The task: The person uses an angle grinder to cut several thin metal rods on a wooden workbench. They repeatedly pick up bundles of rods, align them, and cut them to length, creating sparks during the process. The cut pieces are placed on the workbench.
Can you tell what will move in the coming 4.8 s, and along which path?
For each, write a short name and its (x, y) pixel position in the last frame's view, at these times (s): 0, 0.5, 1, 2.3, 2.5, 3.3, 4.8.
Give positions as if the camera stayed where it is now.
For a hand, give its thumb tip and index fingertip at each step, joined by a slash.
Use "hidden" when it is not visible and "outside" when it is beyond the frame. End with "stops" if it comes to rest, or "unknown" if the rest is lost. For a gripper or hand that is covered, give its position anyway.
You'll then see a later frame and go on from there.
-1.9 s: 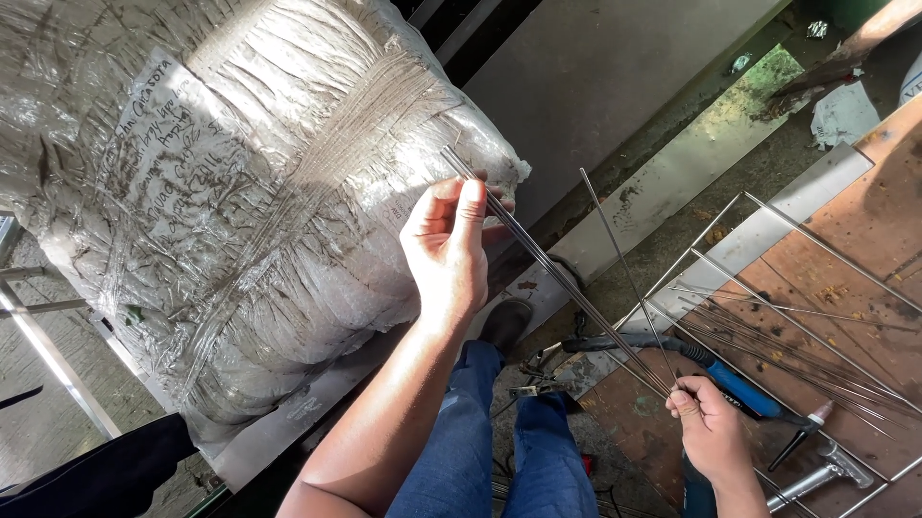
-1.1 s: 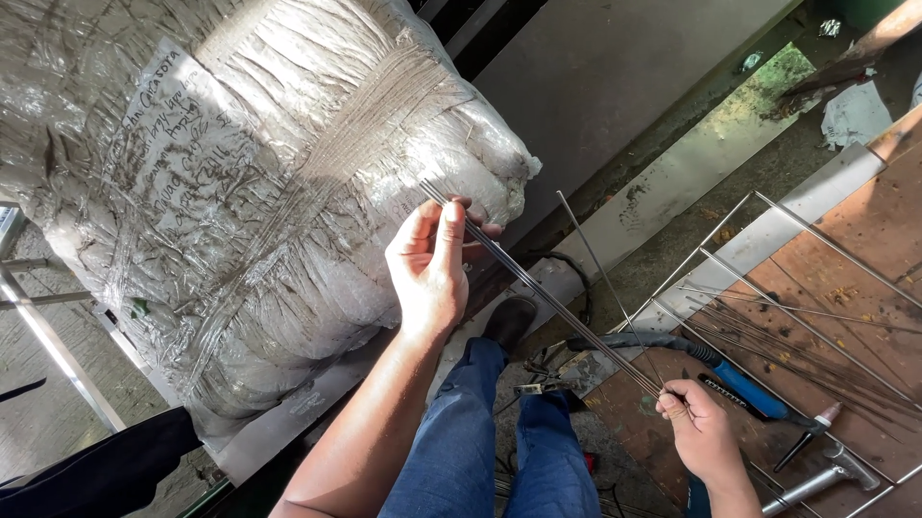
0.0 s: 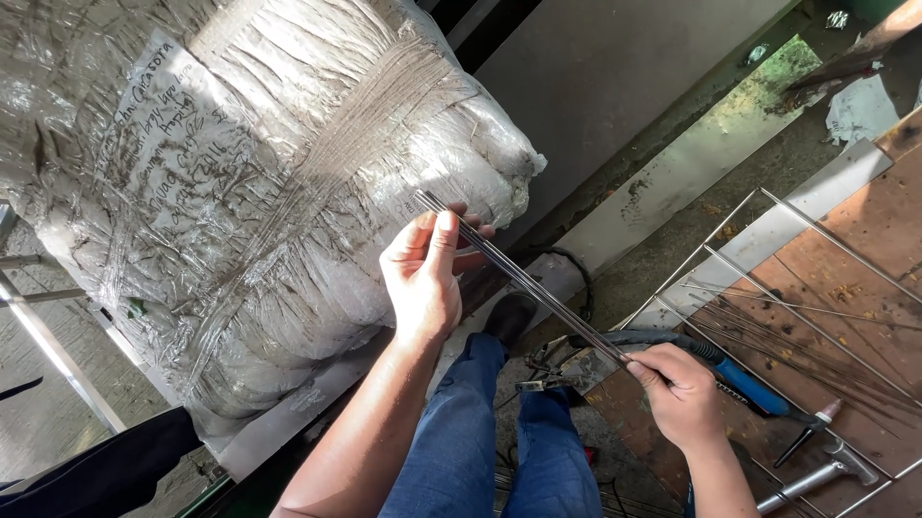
blue angle grinder: (710, 491) (710, 491) (710, 491) (710, 491) (710, 491) (710, 491) (697, 477)
bundle of thin metal rods: (524, 279) (525, 277) (522, 276) (521, 277) (522, 278) (516, 278) (549, 335)
left hand: (450, 217)/(463, 211) (450, 214)/(463, 211) (451, 214)/(463, 210) (451, 213)/(463, 209) (453, 212)/(466, 210) (439, 214)/(444, 205) (589, 357)/(562, 365)
right hand: (630, 367)/(626, 355) (624, 366)/(619, 351) (632, 367)/(616, 360) (628, 375)/(617, 355) (630, 375)/(616, 369) (628, 363)/(622, 376) (686, 490)/(717, 484)

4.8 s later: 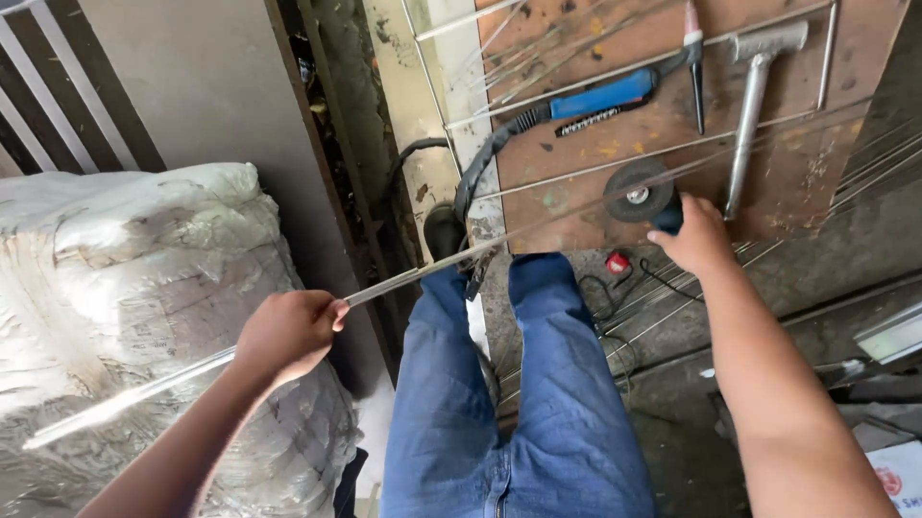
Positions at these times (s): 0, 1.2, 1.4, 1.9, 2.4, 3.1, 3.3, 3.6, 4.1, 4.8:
blue angle grinder: (660, 210) (561, 305) (535, 325) (489, 320) (476, 310) (481, 309) stops
bundle of thin metal rods: (274, 340) (266, 264) (260, 264) (246, 289) (242, 290) stops
left hand: (342, 305)/(341, 328) (316, 249)/(321, 259) (320, 252)/(325, 260) (328, 256)/(332, 272) stops
right hand: (651, 236)/(680, 198) (502, 299)/(497, 271) (542, 326)/(522, 303) (480, 275)/(477, 289) (461, 265)/(461, 285) (462, 272)/(466, 283) (460, 274)/(467, 284) stops

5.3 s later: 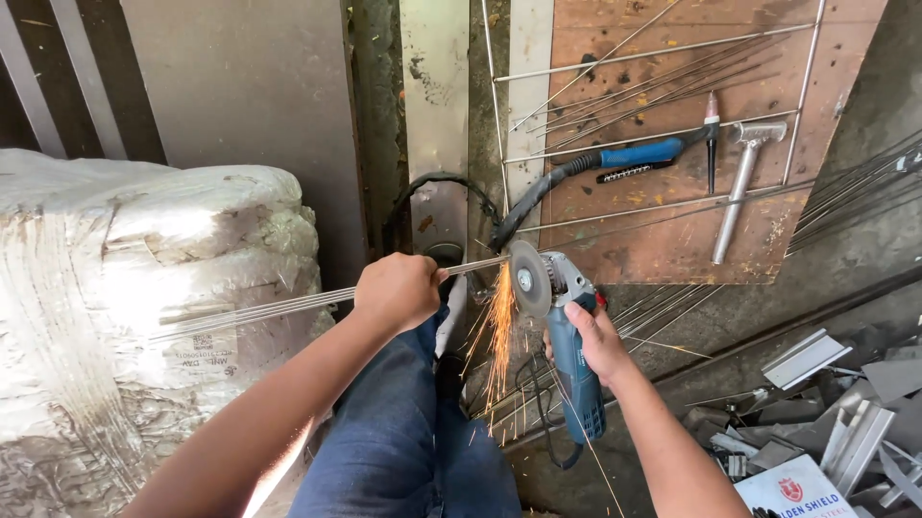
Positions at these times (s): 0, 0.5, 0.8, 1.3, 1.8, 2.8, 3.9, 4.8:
blue angle grinder: (569, 335) (567, 338) (569, 336) (619, 422) (648, 414) (712, 278) (694, 260) (693, 263)
bundle of thin metal rods: (334, 296) (334, 298) (340, 290) (327, 295) (440, 245) (649, 73) (682, 92) (682, 92)
bundle of long thin metal rods: hidden hidden hidden (640, 214) (640, 214) (640, 214) (613, 218) (606, 222)
left hand: (438, 271)/(430, 290) (440, 274)/(430, 292) (446, 272)/(431, 286) (417, 264)/(393, 287) (512, 230)/(517, 243) (694, 80)/(713, 58) (649, 218)/(632, 227) (652, 219)/(642, 222)
right hand: (562, 302)/(560, 310) (552, 302)/(552, 312) (554, 308)/(553, 316) (631, 415)/(582, 402) (628, 422)/(618, 406) (695, 302)/(697, 281) (675, 279)/(686, 247) (737, 215)/(730, 210)

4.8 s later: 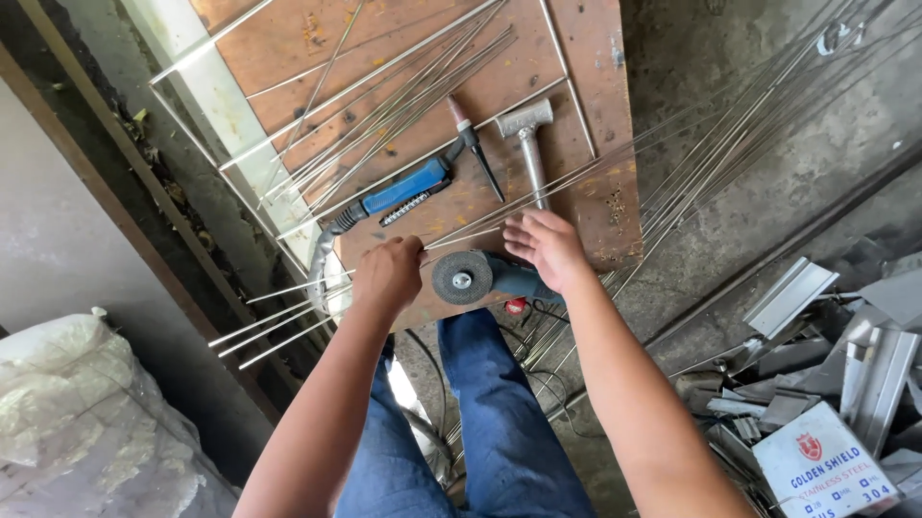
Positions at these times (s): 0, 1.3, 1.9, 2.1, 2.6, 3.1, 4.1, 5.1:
bundle of long thin metal rods: (468, 230) (485, 237) (475, 270) (503, 275) (531, 301) (505, 288) (387, 268) (328, 285)
single thin metal rod: (346, 275) (336, 304) (379, 327) (415, 340) (435, 383) (385, 387) (160, 404) outside
left hand: (420, 257)/(418, 260) (414, 275)/(423, 276) (416, 311)/(412, 318) (432, 334)/(424, 350) (458, 375)/(450, 381) (417, 373)/(406, 386) (219, 392)/(222, 398) outside
right hand: (526, 218)/(522, 213) (530, 195)/(529, 197) (544, 212)/(547, 211) (559, 237)/(563, 233) (583, 270)/(589, 267) (544, 270)/(553, 265) (391, 270)/(393, 272) (344, 284)/(347, 286)

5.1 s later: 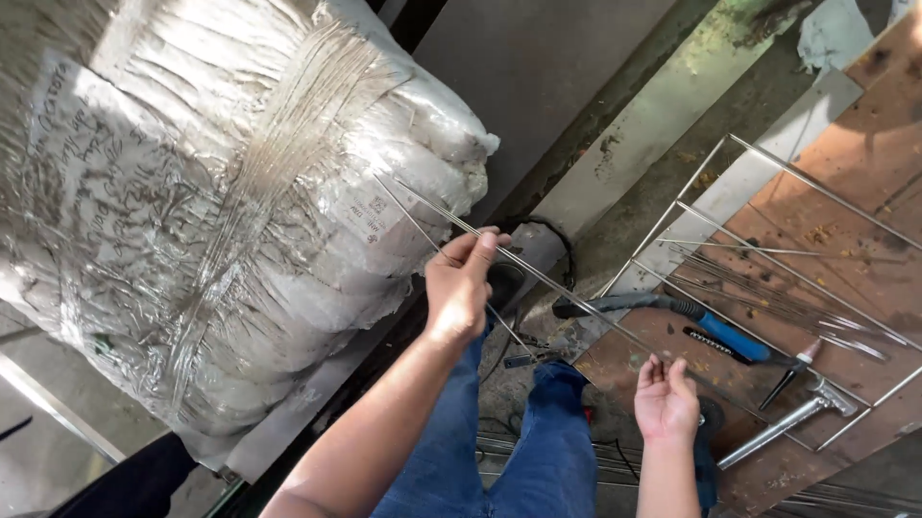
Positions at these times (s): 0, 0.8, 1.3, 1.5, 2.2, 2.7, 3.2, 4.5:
bundle of long thin metal rods: (562, 292) (557, 310) (552, 305) (556, 310) (544, 300) (543, 298) (557, 325) (517, 283)
single thin metal rod: (454, 265) (491, 308) (476, 299) (485, 308) (482, 298) (492, 313) (468, 299) hidden
left hand: (490, 235)/(500, 233) (494, 267)/(501, 264) (483, 259)/(490, 257) (492, 267)/(498, 269) (482, 254)/(489, 252) (478, 251)/(484, 248) (504, 289)/(512, 283) (495, 259)/(510, 258)
right hand: (681, 361)/(678, 362) (671, 382)/(668, 378) (666, 377)/(661, 373) (673, 382)/(667, 377) (661, 371)/(652, 369) (661, 372)/(655, 369) (678, 395)/(675, 394) (662, 490)/(654, 474)

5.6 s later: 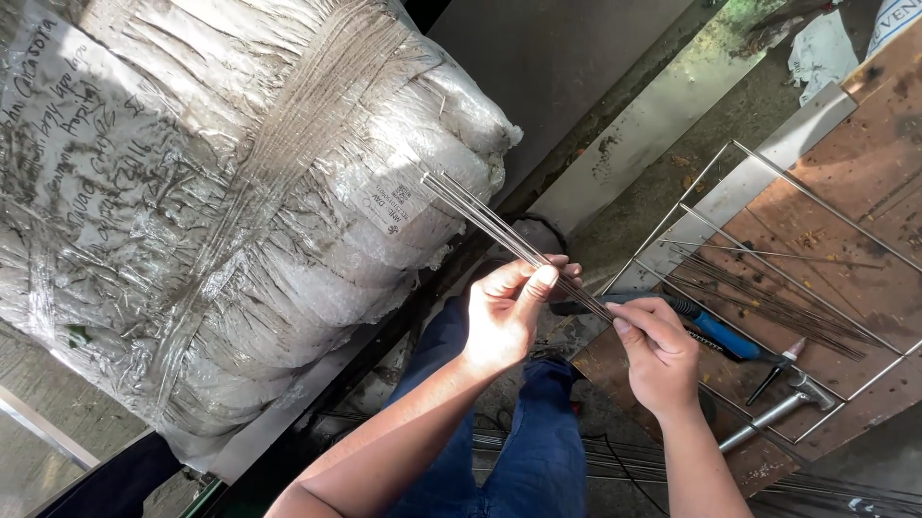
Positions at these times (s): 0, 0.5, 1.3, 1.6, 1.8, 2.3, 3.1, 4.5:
bundle of long thin metal rods: (540, 263) (541, 264) (539, 258) (540, 256) (541, 255) (539, 253) (535, 252) (523, 248)
left hand: (559, 268)/(568, 259) (566, 270)/(577, 262) (503, 231)/(515, 212) (507, 230)/(519, 211) (508, 229)/(520, 210) (507, 228)/(521, 213) (503, 228)/(516, 215) (495, 214)/(504, 203)

